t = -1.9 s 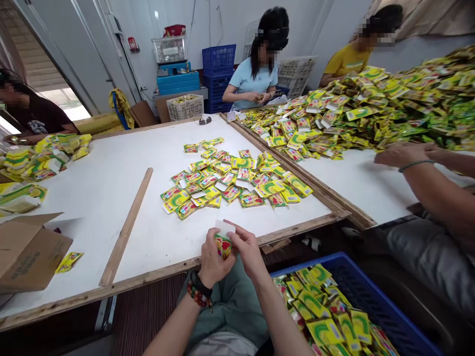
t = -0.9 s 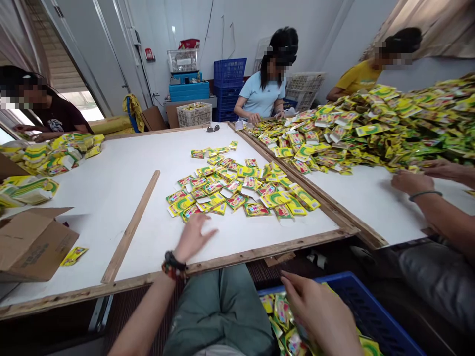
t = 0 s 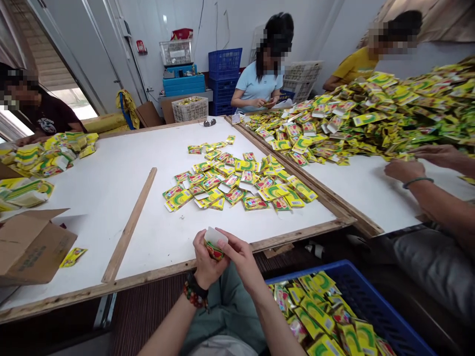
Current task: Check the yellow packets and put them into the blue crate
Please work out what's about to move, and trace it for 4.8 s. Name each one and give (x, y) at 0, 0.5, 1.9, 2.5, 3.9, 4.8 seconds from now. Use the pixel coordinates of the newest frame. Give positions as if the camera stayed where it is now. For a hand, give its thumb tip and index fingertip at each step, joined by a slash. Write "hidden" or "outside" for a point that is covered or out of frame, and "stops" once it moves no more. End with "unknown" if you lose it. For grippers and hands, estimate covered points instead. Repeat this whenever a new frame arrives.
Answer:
yellow packet: (178, 200) (178, 200) (178, 200) (202, 247) (217, 254) hidden
yellow packet: (172, 192) (172, 192) (172, 192) (172, 192) (172, 192) (210, 244)
left hand: (225, 251)/(204, 231) (232, 259)/(218, 241) (183, 206)/(175, 199) (207, 238)/(200, 227) (228, 254)/(224, 245) (218, 248)/(207, 230)
right hand: (217, 241)/(211, 233) (223, 245)/(219, 233) (281, 281)/(277, 267) (213, 248)/(202, 240) (218, 249)/(209, 238) (219, 242)/(206, 248)

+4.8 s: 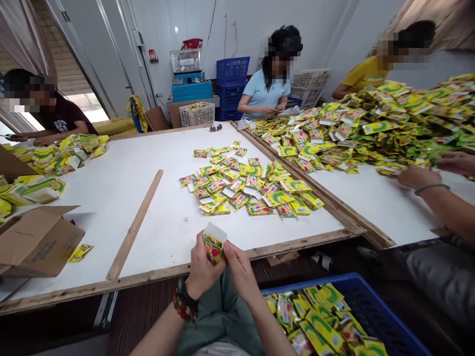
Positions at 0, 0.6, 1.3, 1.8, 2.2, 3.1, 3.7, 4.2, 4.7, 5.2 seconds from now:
yellow packet: (214, 246) (230, 254) hidden hidden hidden hidden hidden hidden hidden hidden
yellow packet: (207, 202) (207, 202) (207, 202) (204, 200) (226, 244) (229, 245) hidden hidden hidden hidden
yellow packet: (212, 205) (212, 205) (212, 205) (212, 205) (212, 205) (212, 205) (212, 205) (230, 239) (229, 252) (236, 257)
left hand: (222, 251)/(212, 233) (239, 261)/(229, 242) (224, 221)/(223, 209) (202, 207)/(208, 199) (238, 250)/(220, 228) (239, 249)/(231, 243) (228, 216)/(219, 205) (225, 243)/(225, 227) (238, 255)/(219, 233) (241, 264)/(231, 243)
right hand: (223, 244)/(210, 250) (230, 246)/(226, 237) (290, 285)/(286, 281) (246, 270)/(240, 255) (233, 241)/(224, 231) (227, 244)/(221, 232) (297, 285)/(295, 286) (241, 254)/(230, 231) (239, 260)/(227, 246) (237, 254)/(228, 240)

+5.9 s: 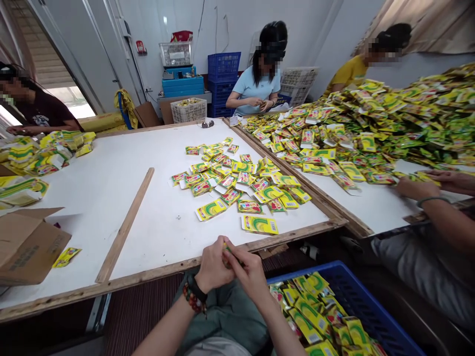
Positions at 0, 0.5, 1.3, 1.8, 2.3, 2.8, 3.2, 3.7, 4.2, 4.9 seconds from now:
yellow packet: (212, 209) (222, 223) (228, 254) (226, 250) (243, 272) (231, 239) (233, 243) (233, 246) (325, 299) (275, 254)
left hand: (235, 262)/(231, 248) (220, 227)/(216, 220) (233, 257)/(224, 244) (232, 256)/(226, 247) (239, 270)/(235, 261) (232, 248)/(228, 238) (236, 249)/(231, 233) (242, 259)/(238, 234) (243, 253)/(241, 243) (253, 265)/(257, 255)
right hand: (232, 257)/(223, 244) (256, 267)/(252, 249) (226, 246)/(220, 236) (223, 252)/(218, 238) (230, 268)/(222, 254) (222, 246)/(213, 237) (223, 241)/(214, 236) (233, 248)/(228, 232) (326, 284)/(329, 269) (276, 261)/(279, 255)

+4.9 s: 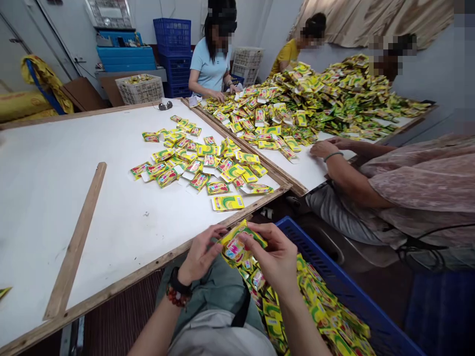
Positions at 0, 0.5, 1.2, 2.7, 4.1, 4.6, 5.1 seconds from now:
yellow packet: (239, 244) (226, 252) (222, 274) hidden hidden hidden hidden
yellow packet: (228, 203) (228, 203) (228, 203) (197, 232) hidden hidden hidden
yellow packet: (217, 187) (217, 187) (217, 187) (217, 187) (199, 216) (195, 231) (196, 234)
left hand: (226, 242)/(228, 232) (227, 259)/(224, 263) (222, 271)/(219, 281) (209, 237)/(196, 220) (203, 229)/(189, 202) (205, 234)/(189, 221) (204, 237)/(189, 222)
right hand: (244, 234)/(246, 228) (234, 238)/(232, 232) (224, 261)/(220, 254) (199, 236)/(193, 223) (208, 213)/(193, 210) (201, 224)/(191, 221) (193, 232)/(188, 222)

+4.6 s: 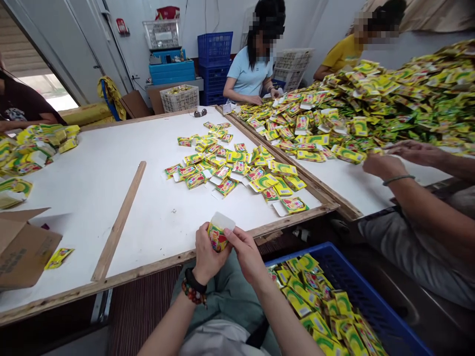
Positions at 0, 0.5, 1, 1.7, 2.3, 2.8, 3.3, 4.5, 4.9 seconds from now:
yellow packet: (292, 205) (292, 205) (292, 205) (292, 205) (284, 199) (218, 232) (222, 238) hidden hidden
yellow packet: (263, 183) (263, 183) (263, 183) (263, 183) (263, 183) (263, 183) (263, 183) (260, 175) (229, 232)
left hand: (227, 240)/(212, 224) (225, 243)/(212, 225) (227, 243)/(213, 222) (229, 246)/(221, 227) (229, 239)/(225, 229) (230, 234)/(206, 218) (234, 246)/(221, 226) (224, 230)/(222, 221) (236, 236)/(216, 214)
right hand: (225, 228)/(215, 224) (216, 235)/(212, 225) (218, 238)/(211, 226) (228, 244)/(218, 233) (281, 194)/(279, 195) (225, 230)/(225, 230) (223, 237)/(215, 224) (259, 189)/(250, 181) (232, 228)/(222, 234)

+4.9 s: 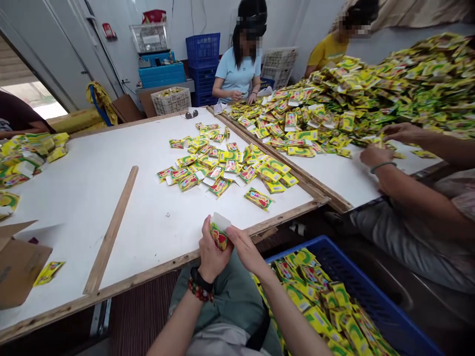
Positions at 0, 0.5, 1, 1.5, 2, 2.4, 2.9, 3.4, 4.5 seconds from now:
yellow packet: (258, 199) (258, 199) (258, 199) (258, 199) (231, 229) (223, 236) (222, 237) (231, 239) hidden
yellow packet: hidden hidden hidden hidden hidden hidden hidden (251, 201) (220, 236)
left hand: (229, 237)/(209, 215) (233, 242)/(222, 223) (233, 245)/(222, 220) (224, 236)/(224, 229) (230, 235)/(228, 205) (232, 239)/(219, 225) (233, 243)/(221, 222) (238, 251)/(230, 226) (229, 243)/(220, 227)
right hand: (224, 229)/(215, 236) (220, 234)/(214, 223) (221, 233)/(216, 220) (290, 242)/(291, 238) (235, 229)/(221, 210) (227, 228)/(223, 214) (224, 231)/(220, 221) (238, 245)/(230, 235) (223, 231)/(215, 219)

